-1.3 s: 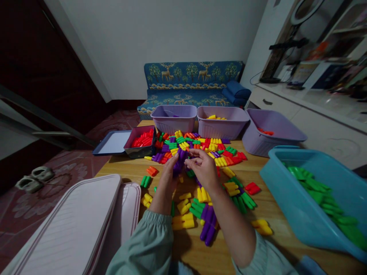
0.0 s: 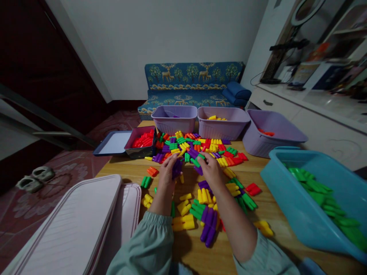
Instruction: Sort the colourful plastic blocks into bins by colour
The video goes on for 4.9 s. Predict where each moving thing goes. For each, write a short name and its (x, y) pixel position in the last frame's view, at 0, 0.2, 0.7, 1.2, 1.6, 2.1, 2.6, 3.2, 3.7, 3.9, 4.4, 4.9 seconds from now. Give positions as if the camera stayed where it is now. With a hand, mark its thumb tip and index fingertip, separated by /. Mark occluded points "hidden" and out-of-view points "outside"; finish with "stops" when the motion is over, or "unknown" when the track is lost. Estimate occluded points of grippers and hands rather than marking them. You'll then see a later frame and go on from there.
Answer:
green plastic block: (196, 161) (193, 160) (199, 158) (199, 155) (206, 155) (192, 155) hidden hidden hidden hidden hidden hidden
purple plastic block: hidden hidden hidden hidden hidden hidden (204, 184) (204, 184) (203, 183) (200, 179) (195, 159) (194, 156)
left hand: (177, 155)/(178, 153) (184, 157)/(183, 156) (182, 158)/(176, 157) (194, 162)/(191, 165) (185, 159)/(180, 154) (170, 154)/(188, 152) (170, 154)/(171, 151) (172, 155)/(174, 153) (173, 156)/(174, 154) (173, 156)/(174, 154) (166, 154)/(174, 150) (174, 155)/(183, 148)
right hand: (198, 157)/(197, 154) (189, 160)/(188, 158) (193, 158)/(196, 158) (198, 155)/(202, 155) (203, 152)/(206, 155) (195, 156)/(197, 152) (210, 157)/(209, 153) (210, 163)/(211, 150) (207, 188)/(201, 181) (201, 184)/(199, 180) (192, 159)/(193, 157) (193, 157)/(194, 152)

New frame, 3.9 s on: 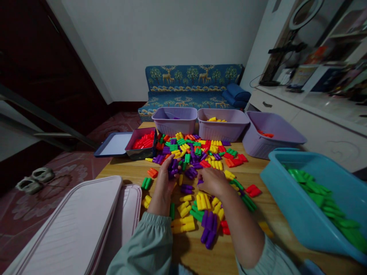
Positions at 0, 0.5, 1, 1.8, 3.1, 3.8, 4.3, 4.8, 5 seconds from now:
handful of purple blocks: (173, 168) (175, 164) (181, 166) (183, 167) hidden hidden hidden hidden hidden
purple plastic block: (200, 180) (195, 160) (194, 157) hidden hidden hidden hidden hidden hidden
small bunch of purple blocks: hidden hidden hidden hidden hidden (192, 169) (190, 174) (202, 165) (201, 166)
left hand: (173, 157)/(175, 156) (166, 156)/(174, 151) (174, 156)/(183, 150) (182, 158)/(188, 156) (168, 94)/(172, 101) (178, 173)/(180, 162) (183, 173)/(194, 165) (176, 164)/(177, 164) (174, 161)/(174, 162)
right hand: (202, 185)/(199, 181) (192, 160)/(193, 159) (194, 159)/(194, 154) (188, 161)/(188, 156) (200, 157)/(197, 161) (194, 172)/(190, 166) (192, 180)/(188, 170) (201, 164)/(200, 161) (201, 168)/(198, 164)

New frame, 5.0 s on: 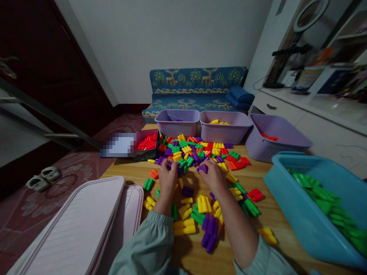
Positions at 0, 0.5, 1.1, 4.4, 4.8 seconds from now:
small bunch of purple blocks: (170, 166) (177, 170) (176, 167) hidden hidden
left hand: (176, 163)/(175, 163) (181, 172)/(176, 167) (181, 169)/(179, 161) unknown
right hand: (202, 170)/(200, 166) (199, 175)/(197, 169) (197, 172)/(196, 165) (199, 162)/(198, 165) (198, 186)/(201, 183)

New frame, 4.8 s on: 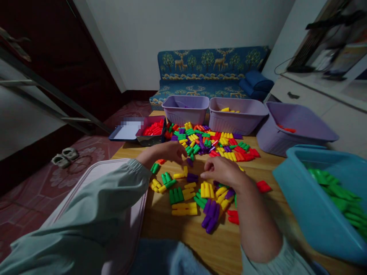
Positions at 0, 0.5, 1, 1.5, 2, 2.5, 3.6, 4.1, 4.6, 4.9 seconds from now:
handful of green blocks: hidden hidden hidden hidden hidden hidden (247, 178) (244, 182) (235, 180) (229, 164)
left hand: (184, 165)/(187, 158) (182, 169)/(189, 166) (161, 176)/(165, 167) (162, 179)/(169, 165) (197, 159)/(195, 149) (199, 165)/(202, 160) (191, 160)/(195, 157) (208, 184)/(210, 171) (204, 175)/(208, 165) (196, 160)/(199, 159)
right hand: (202, 173)/(205, 170) (206, 181)/(203, 178) (182, 218)/(177, 224) (187, 184)/(184, 178) (203, 158)/(201, 156) (212, 149)/(212, 148) (220, 147)/(210, 146) (251, 180)/(248, 173) (242, 187)/(240, 175) (232, 169)/(235, 165)

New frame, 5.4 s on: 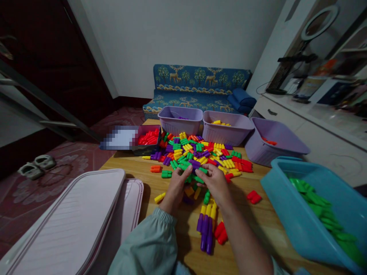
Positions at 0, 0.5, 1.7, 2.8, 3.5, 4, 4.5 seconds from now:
handful of green blocks: (194, 173) (193, 175) (187, 163) (289, 159) (314, 180) hidden hidden
left hand: (192, 166)/(192, 169) (191, 165)/(189, 173) (169, 155)/(184, 156) (180, 158)/(187, 152) (183, 165)/(185, 159) (183, 178)/(185, 172) (185, 191)/(189, 171)
right hand: (195, 170)/(199, 169) (193, 169)/(198, 170) (196, 159)/(198, 160) (291, 158)/(297, 158) (337, 188)/(335, 181) (320, 161)/(303, 147) (209, 175)/(204, 167)

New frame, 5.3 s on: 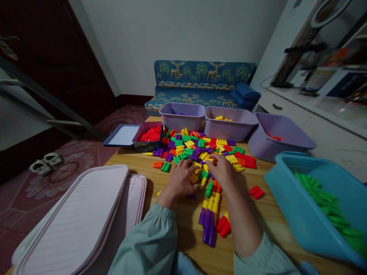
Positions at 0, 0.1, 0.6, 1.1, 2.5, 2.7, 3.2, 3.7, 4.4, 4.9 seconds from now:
handful of yellow blocks: (207, 160) (208, 160) (205, 163) (205, 163) (202, 158) (204, 161) (206, 158) (193, 158) (191, 163) (186, 161)
left hand: (200, 186)/(200, 168) (200, 185)/(200, 167) (194, 180)/(203, 169) (188, 148)/(191, 146) (201, 154)/(194, 152) (200, 155)/(195, 152) (195, 151)/(194, 152) (191, 146)/(198, 149) (192, 152)/(195, 153) (187, 151)/(190, 151)
right hand: (208, 160)/(209, 157) (208, 162)/(207, 153) (206, 167)/(204, 160) (207, 168)/(202, 155) (203, 157)/(203, 158) (203, 156)/(204, 158) (224, 146)/(222, 153) (212, 147)/(195, 148) (235, 156)/(239, 156) (205, 159)/(203, 154)

